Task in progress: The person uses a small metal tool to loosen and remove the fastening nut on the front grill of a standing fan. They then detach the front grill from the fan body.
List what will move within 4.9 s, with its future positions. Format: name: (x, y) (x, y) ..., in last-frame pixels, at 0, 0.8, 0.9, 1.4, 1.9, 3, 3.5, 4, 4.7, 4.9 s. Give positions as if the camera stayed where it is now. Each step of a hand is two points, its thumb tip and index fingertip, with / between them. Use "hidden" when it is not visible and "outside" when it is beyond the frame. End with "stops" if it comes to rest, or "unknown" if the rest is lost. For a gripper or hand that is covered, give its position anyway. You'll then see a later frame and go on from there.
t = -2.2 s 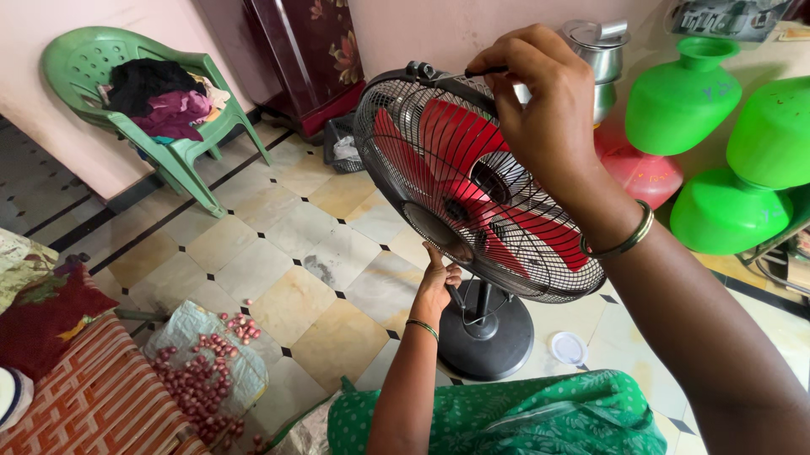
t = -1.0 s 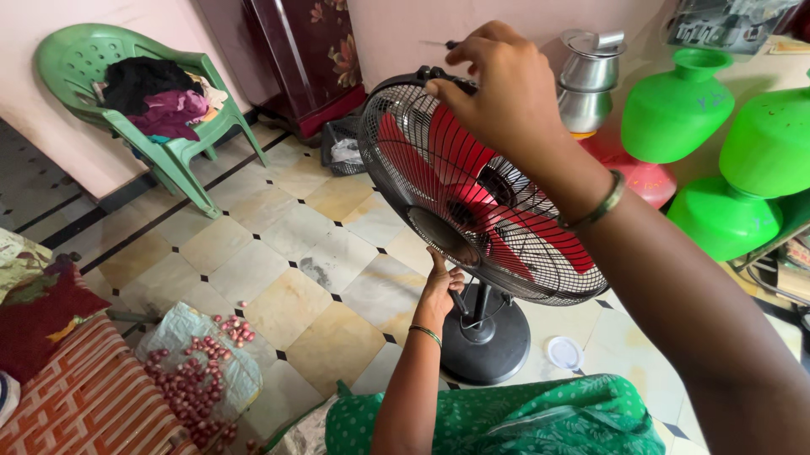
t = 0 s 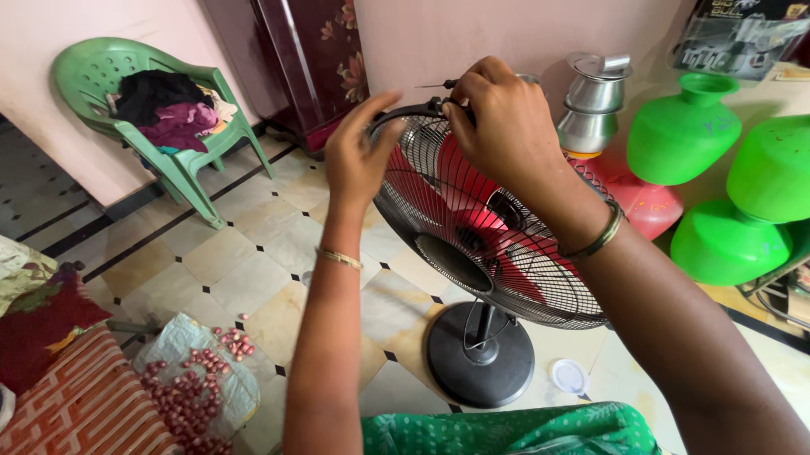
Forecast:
small black-handled screwdriver: (449, 83) (454, 83) (455, 83) (465, 81) (472, 86) (479, 84) (500, 109) stops
left hand: (400, 124)/(387, 97) (447, 113)/(443, 98) (446, 111)/(443, 98) (442, 108)/(439, 99) (443, 115)/(441, 97) (453, 124)/(415, 110) stops
right hand: (449, 106)/(461, 101) (454, 108)/(463, 103) (455, 107)/(464, 104) (481, 76)/(473, 78) (466, 120)/(474, 94) (486, 86)/(482, 85) (522, 109)/(517, 97) (515, 113)/(508, 100) (510, 119)/(510, 101) (507, 118)/(508, 107)

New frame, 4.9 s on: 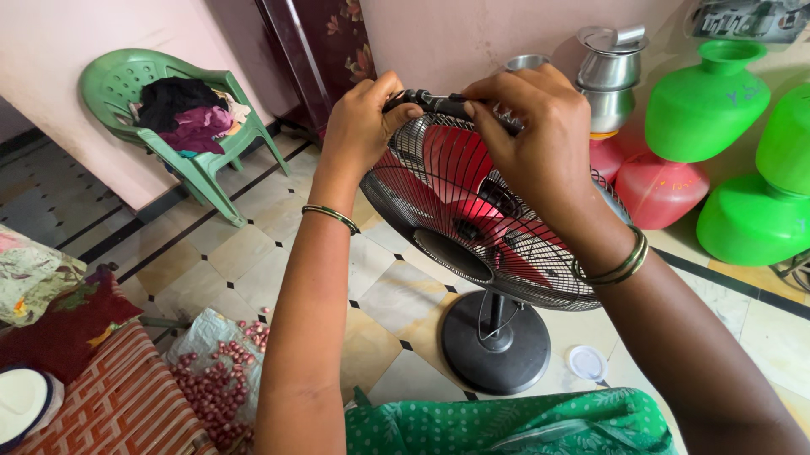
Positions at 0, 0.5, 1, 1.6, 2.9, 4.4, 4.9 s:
right hand: (473, 104)/(473, 93) (467, 117)/(459, 105) (473, 108)/(474, 99) (461, 103)/(466, 88) (477, 89)/(489, 91) (470, 105)/(471, 103) (458, 110)/(464, 102)

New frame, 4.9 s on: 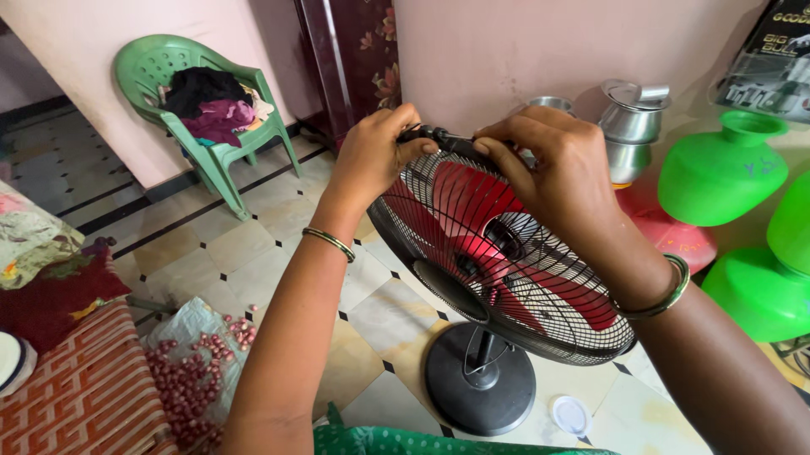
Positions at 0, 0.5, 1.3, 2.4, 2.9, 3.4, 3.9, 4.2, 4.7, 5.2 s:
small black-handled screwdriver: (478, 139) (471, 143) (485, 137) (481, 135) (499, 101) (471, 115) (471, 116) (481, 112) (493, 141) (484, 135)
right hand: (480, 145)/(486, 138) (492, 151)/(481, 141) (482, 138)/(484, 123) (485, 143)/(480, 120) (515, 125)/(490, 115) (462, 151)/(477, 138) (463, 148)/(476, 141) (466, 150)/(472, 134) (492, 144)/(495, 130) (494, 137)/(487, 124)

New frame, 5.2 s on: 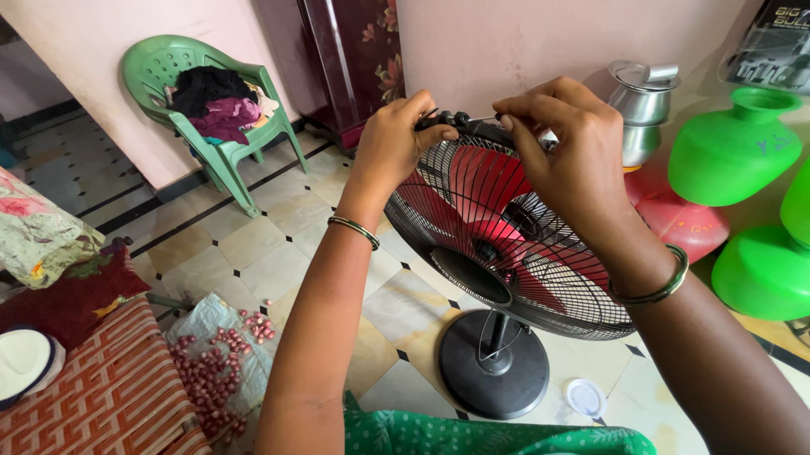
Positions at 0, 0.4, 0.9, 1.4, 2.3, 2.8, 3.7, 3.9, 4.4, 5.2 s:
small black-handled screwdriver: (500, 116) (499, 114) (493, 120) (498, 119) (504, 121) (497, 121) (500, 115) (501, 116) (504, 117) (569, 81)
black grill rim band: (419, 246) (419, 245) (420, 245) (420, 244) (422, 244) (422, 246) (418, 248) (419, 248) (417, 246) (394, 272)
standing fan with red blades: (504, 239) (502, 239) (503, 238) (504, 238) (504, 238) (503, 238) (500, 239) (500, 239) (500, 238) (469, 224)
right hand: (510, 118)/(502, 105) (507, 117)/(502, 105) (495, 124)/(497, 112) (507, 118)/(513, 110) (510, 126)/(527, 110) (507, 127)/(512, 119) (515, 114)/(519, 104) (525, 122)/(522, 108) (521, 116)/(528, 103) (600, 73)/(592, 65)

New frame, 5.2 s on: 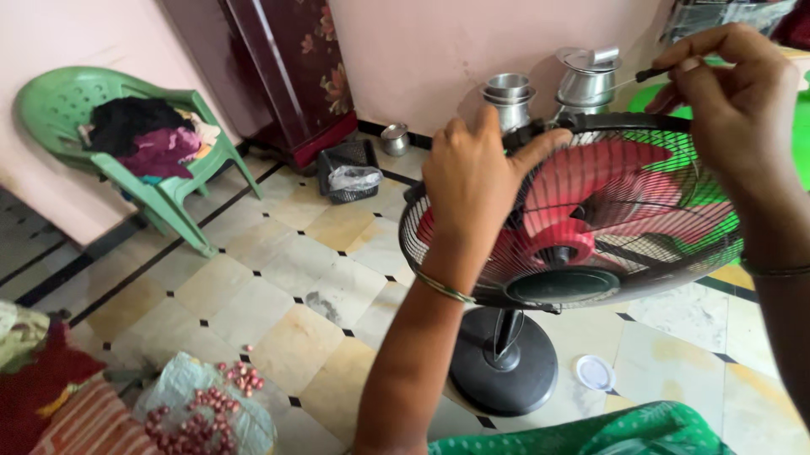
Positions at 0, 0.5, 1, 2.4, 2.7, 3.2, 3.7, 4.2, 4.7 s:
small black-handled screwdriver: (648, 73) (638, 86) (611, 111) (657, 112) (640, 117) (648, 121) (638, 95) (651, 73) (608, 83)
black grill rim band: (487, 301) (473, 289) (492, 282) (527, 263) (526, 265) (526, 271) (534, 282) (561, 299) (552, 294)
round wire front grill: (562, 286) (541, 283) (572, 286) (602, 284) (601, 284) (597, 290) (609, 289) (621, 283) (599, 277)
standing fan with red blades: (567, 235) (546, 236) (585, 233) (618, 232) (615, 232) (613, 237) (629, 234) (646, 230) (624, 225)
left hand: (570, 140)/(487, 133) (560, 146)/(477, 145) (546, 141)/(478, 138) (549, 146)/(486, 143) (548, 145)/(487, 144) (548, 145)/(489, 145) (538, 134)/(482, 139) (498, 111)/(479, 133) (508, 97)/(480, 117)
right hand: (687, 63)/(676, 55) (674, 69)/(666, 66) (643, 107)/(642, 98) (664, 114)/(669, 100) (658, 116)/(660, 103) (668, 128)/(675, 112) (657, 99)/(661, 81) (677, 71)/(684, 66) (564, 185)/(629, 61)

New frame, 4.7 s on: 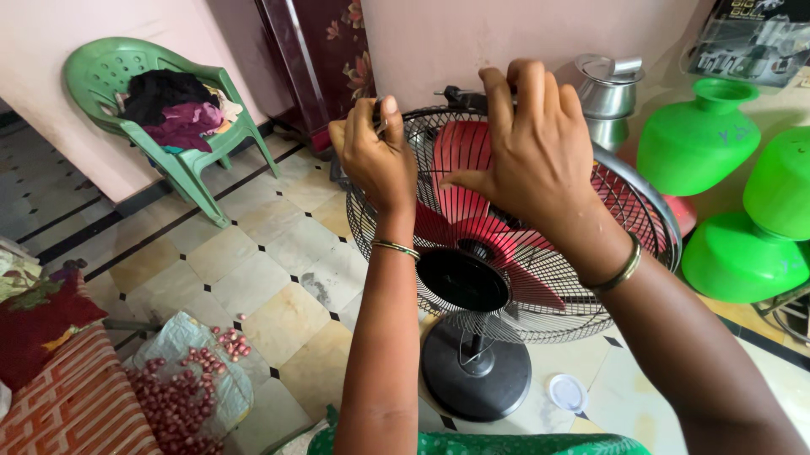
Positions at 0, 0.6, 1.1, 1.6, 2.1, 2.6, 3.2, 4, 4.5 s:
small black-handled screwdriver: (481, 91) (490, 88) (485, 87) (488, 90) (492, 93) (494, 94) (479, 104) (475, 113) (476, 115)
black grill rim band: (424, 291) (412, 289) (399, 351) (405, 323) (423, 305) (408, 323) (419, 343) (418, 354) (423, 339)
left hand: (394, 98)/(386, 116) (387, 135)/(364, 141) (289, 219)/(296, 236) (329, 236)/(333, 233) (350, 232)/(348, 214) (345, 238)/(338, 224) (414, 186)/(410, 172) (421, 175)/(418, 174) (441, 182)/(424, 165)
right hand: (448, 188)/(495, 71) (457, 172)/(508, 83) (463, 170)/(505, 92) (475, 170)/(520, 92) (472, 176)/(511, 95) (473, 174)/(506, 92) (451, 159)/(472, 140) (450, 185)/(439, 144) (452, 176)/(444, 142)

